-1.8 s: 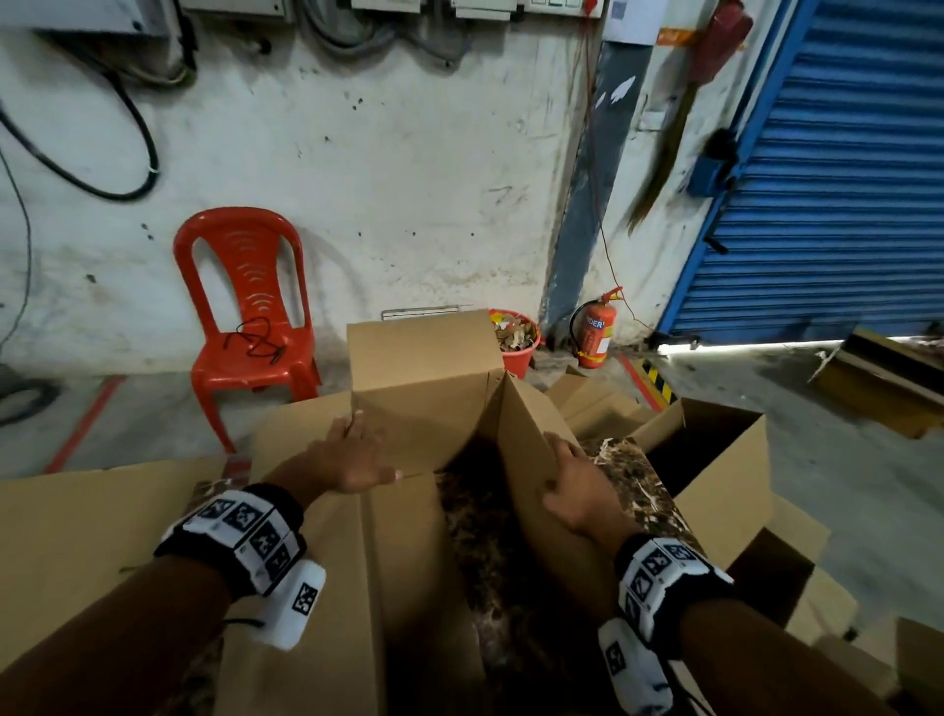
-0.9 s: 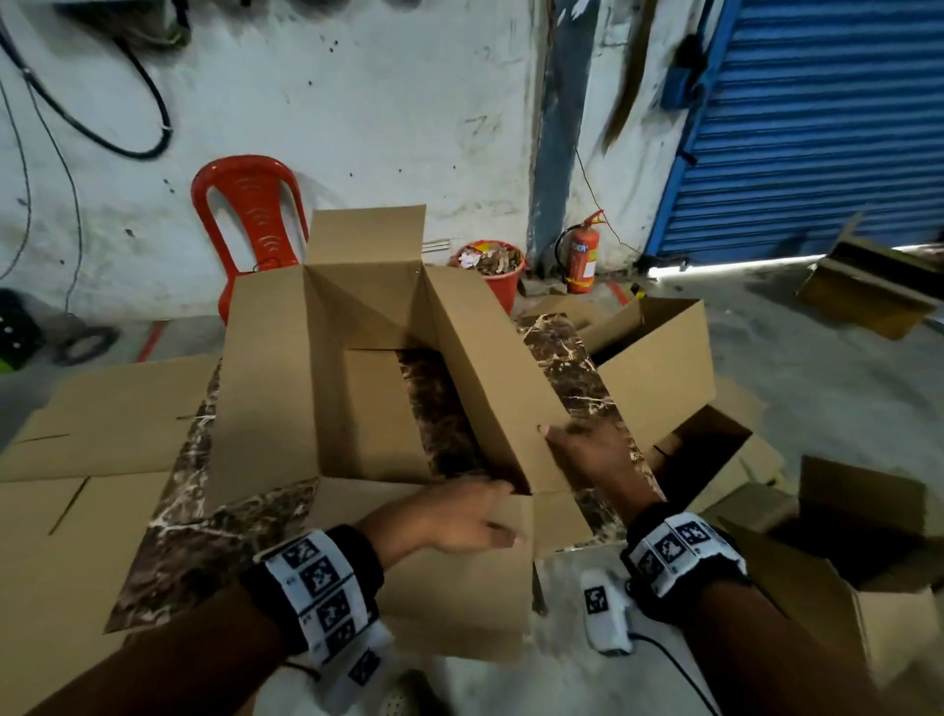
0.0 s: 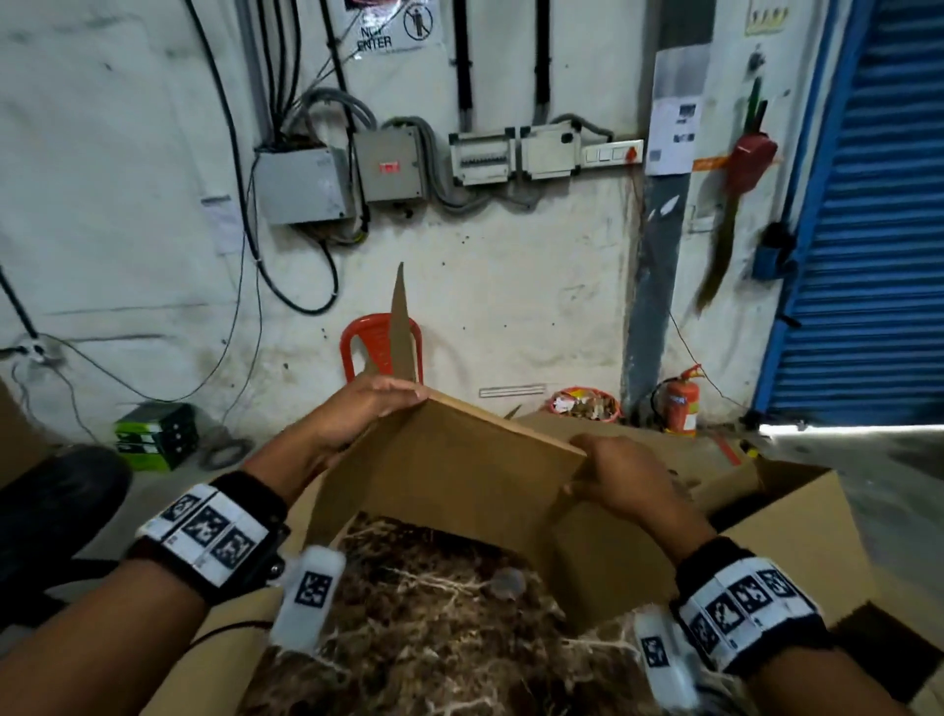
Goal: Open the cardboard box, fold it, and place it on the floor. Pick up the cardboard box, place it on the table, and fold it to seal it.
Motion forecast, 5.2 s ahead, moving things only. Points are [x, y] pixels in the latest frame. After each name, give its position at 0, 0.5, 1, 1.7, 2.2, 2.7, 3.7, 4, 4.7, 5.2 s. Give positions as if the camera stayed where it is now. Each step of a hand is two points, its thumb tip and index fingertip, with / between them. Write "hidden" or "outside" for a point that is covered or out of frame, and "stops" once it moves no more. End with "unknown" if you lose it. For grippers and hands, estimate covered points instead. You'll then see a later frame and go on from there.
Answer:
brown cardboard box: [465, 472] [380, 447] [253, 467] [7, 540] [5, 644] [190, 595] stops
brown cardboard box: [789, 531] [789, 531] [789, 531] [789, 531] [789, 531] [789, 531] [789, 531] [789, 531] [789, 531] [774, 503]
left hand: [428, 396]/[439, 414] [284, 445]/[308, 407] [152, 468]/[153, 473] outside outside outside/[93, 666] [638, 711]/[647, 655] [729, 599]/[735, 568] [722, 476]/[717, 462] [699, 505]/[678, 478]
right hand: [564, 486]/[563, 437] [491, 461]/[493, 451] [411, 483]/[407, 477] [197, 529]/[192, 520] outside outside/[170, 661] outside [871, 715]/[933, 686] [827, 512]/[840, 501] [733, 501]/[748, 532]

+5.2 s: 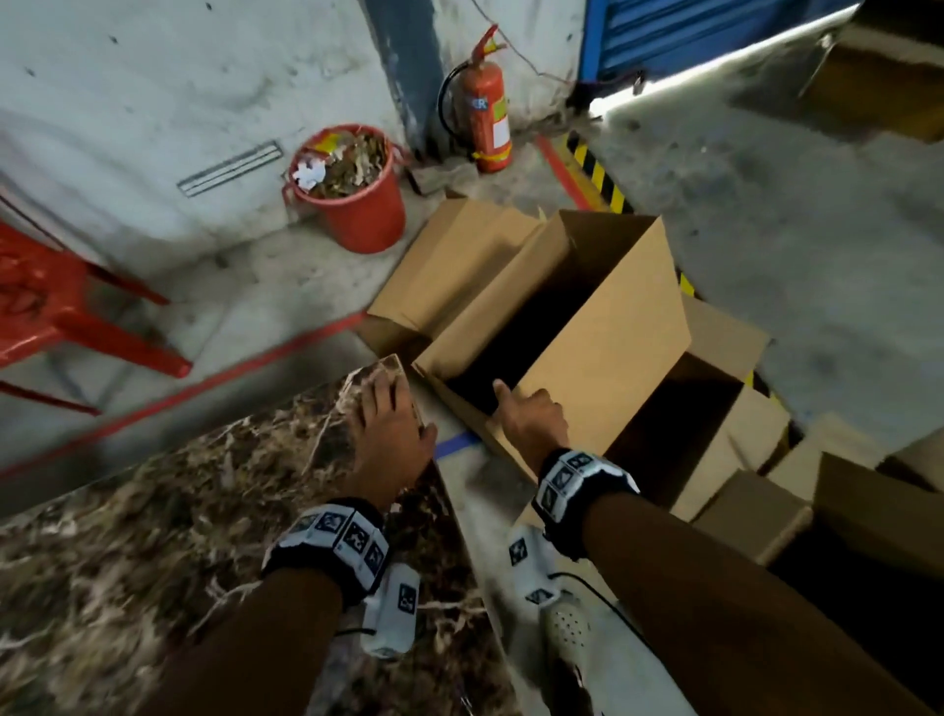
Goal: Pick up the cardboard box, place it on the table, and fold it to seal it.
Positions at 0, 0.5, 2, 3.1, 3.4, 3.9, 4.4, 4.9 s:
brown cardboard box: [568, 325] [588, 329] hidden hidden outside outside outside hidden
right hand: [492, 383]/[526, 403] [562, 423]/[574, 428] unknown

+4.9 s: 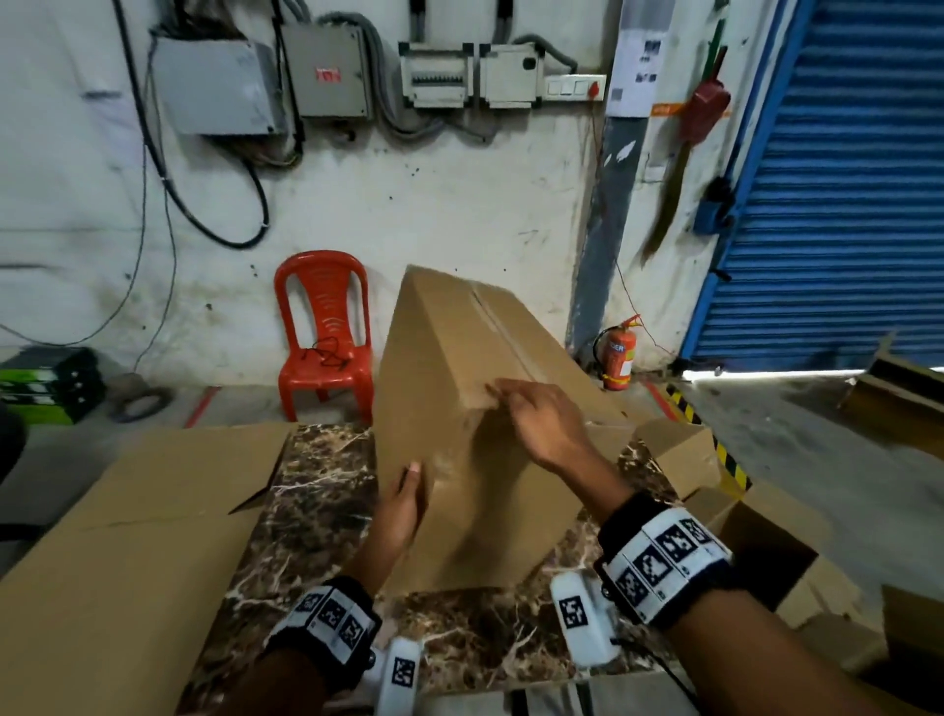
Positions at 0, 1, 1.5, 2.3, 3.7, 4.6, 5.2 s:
brown cardboard box: [479, 421] [474, 439] [463, 436] [467, 450] [495, 448] [502, 444] [488, 434]
clear packing tape: [469, 413] [382, 475] [327, 437] [460, 420] [632, 457] [650, 446] [576, 392]
left hand: [416, 464]/[429, 474] [381, 495]/[387, 492] [315, 418]/[319, 399] [435, 391]/[441, 384] [502, 451]/[482, 426] [505, 453]/[480, 426] [436, 385]/[444, 384]
right hand: [502, 388]/[486, 380] [469, 419]/[460, 415] [467, 427]/[451, 418] [497, 405]/[490, 406] [639, 453]/[636, 450] [612, 434]/[628, 432] [564, 391]/[594, 372]

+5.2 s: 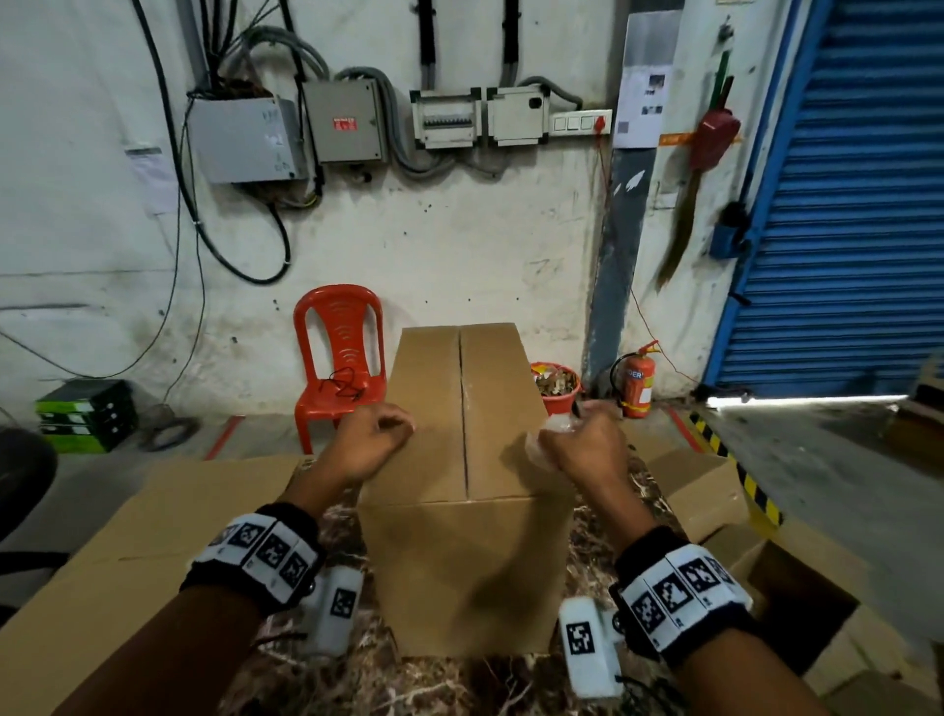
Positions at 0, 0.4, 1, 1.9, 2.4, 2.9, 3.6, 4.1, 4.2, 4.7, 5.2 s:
brown cardboard box: [465, 480] [452, 474] [443, 466] [449, 443] [472, 454] [484, 447] [445, 452] [441, 458] [439, 455] [438, 457] [440, 463]
clear packing tape: [549, 438] [500, 434] [523, 416] [491, 417] [478, 406] [459, 439] [493, 398] [443, 432] [443, 435] [437, 438] [436, 441]
left hand: [414, 429]/[422, 429] [405, 410]/[413, 429] [437, 464]/[430, 476] [312, 393]/[304, 406] [375, 463]/[366, 469] [349, 398]/[362, 396] [367, 480]/[364, 456] [362, 490]/[366, 480] [358, 485]/[364, 482] [371, 482]/[361, 474] [327, 455]/[330, 447]
right hand: [544, 434]/[576, 415] [507, 420]/[527, 433] [518, 411]/[529, 408] [477, 411]/[497, 405] [468, 408]/[481, 378] [447, 436]/[456, 439] [484, 395]/[481, 377] [429, 426]/[437, 430] [433, 432]/[435, 436] [431, 436]/[433, 438] [428, 438]/[431, 439]

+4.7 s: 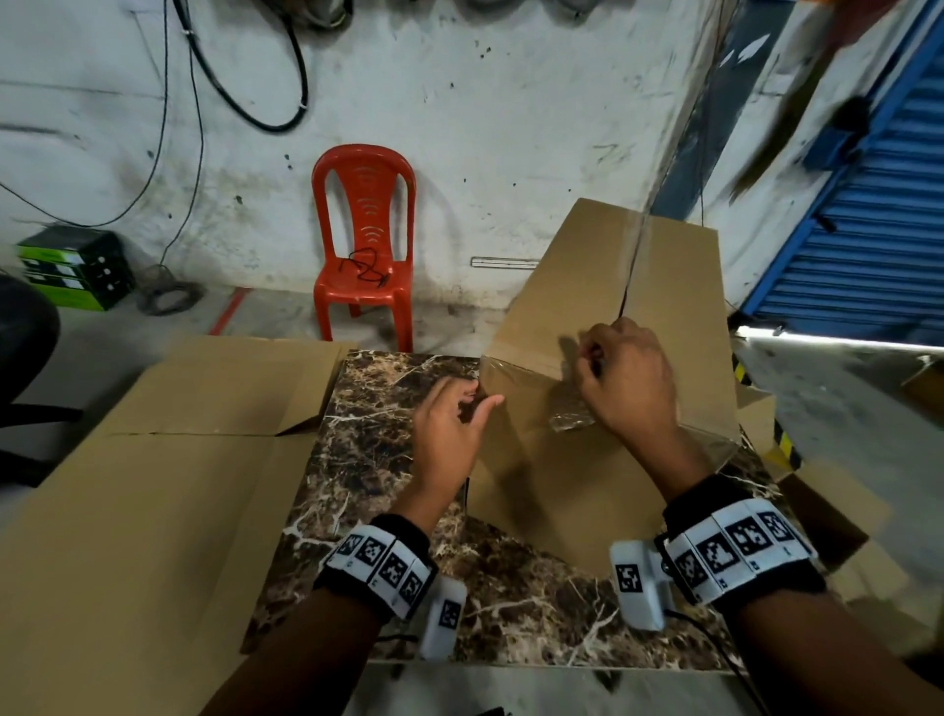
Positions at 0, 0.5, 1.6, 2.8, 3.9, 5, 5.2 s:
brown cardboard box: [602, 384] [608, 393] [614, 395] [622, 381] [651, 386] [670, 408] [652, 406]
clear packing tape: [593, 359] [592, 362] [585, 353] [639, 382] [794, 390] [685, 371] [676, 376]
left hand: [496, 401]/[480, 389] [445, 363]/[446, 352] [572, 317]/[578, 309] [573, 357]/[563, 352] [611, 404]/[582, 349] [651, 426]/[593, 359] [616, 481]/[585, 398]
right hand: [586, 356]/[586, 357] [585, 358]/[583, 358] [574, 354]/[573, 349] [617, 399]/[634, 356] [766, 382]/[782, 384] [694, 379]/[673, 345] [681, 377]/[662, 356]

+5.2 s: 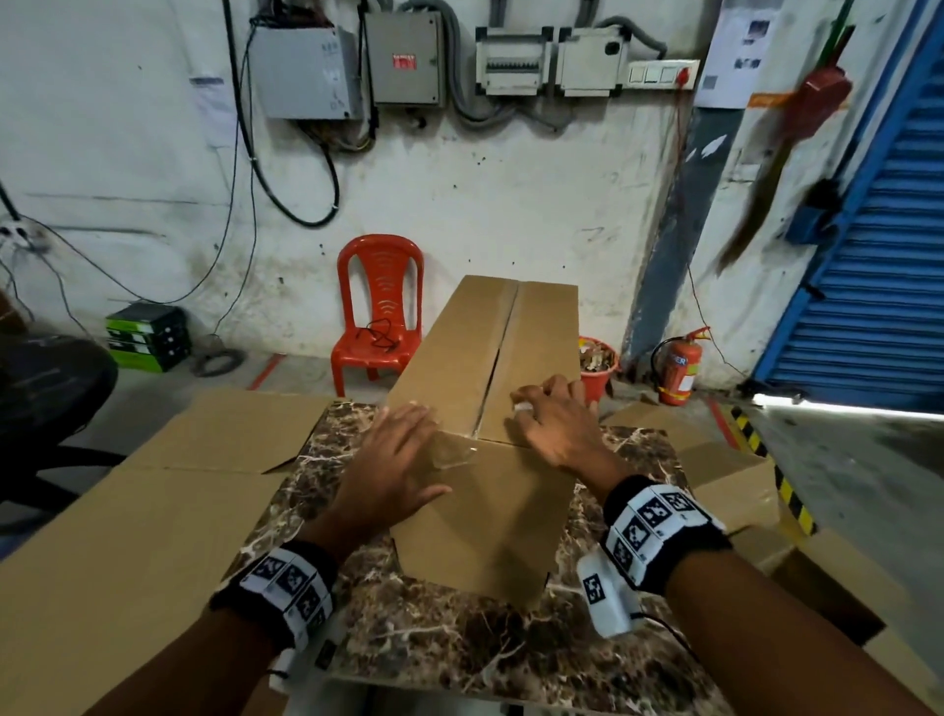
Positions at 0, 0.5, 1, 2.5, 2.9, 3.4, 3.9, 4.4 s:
brown cardboard box: [487, 428] [482, 421] [477, 423] [510, 332] [512, 328] [512, 337] [512, 339] [513, 327]
clear packing tape: [522, 407] [528, 384] [503, 338] [519, 273] [526, 286] [535, 264] [592, 259] [572, 259]
left hand: [455, 488]/[437, 421] [426, 346]/[425, 351] [454, 285]/[474, 287] [495, 279]/[505, 256] [492, 298]/[496, 277] [494, 309]/[486, 293] [492, 312]/[486, 295] [534, 274]/[535, 255]
right hand: [519, 407]/[517, 392] [534, 377]/[529, 381] [498, 363]/[502, 334] [540, 264]/[541, 272] [537, 282]/[531, 284] [536, 260]/[541, 266] [595, 243]/[595, 251] [588, 254]/[586, 252]

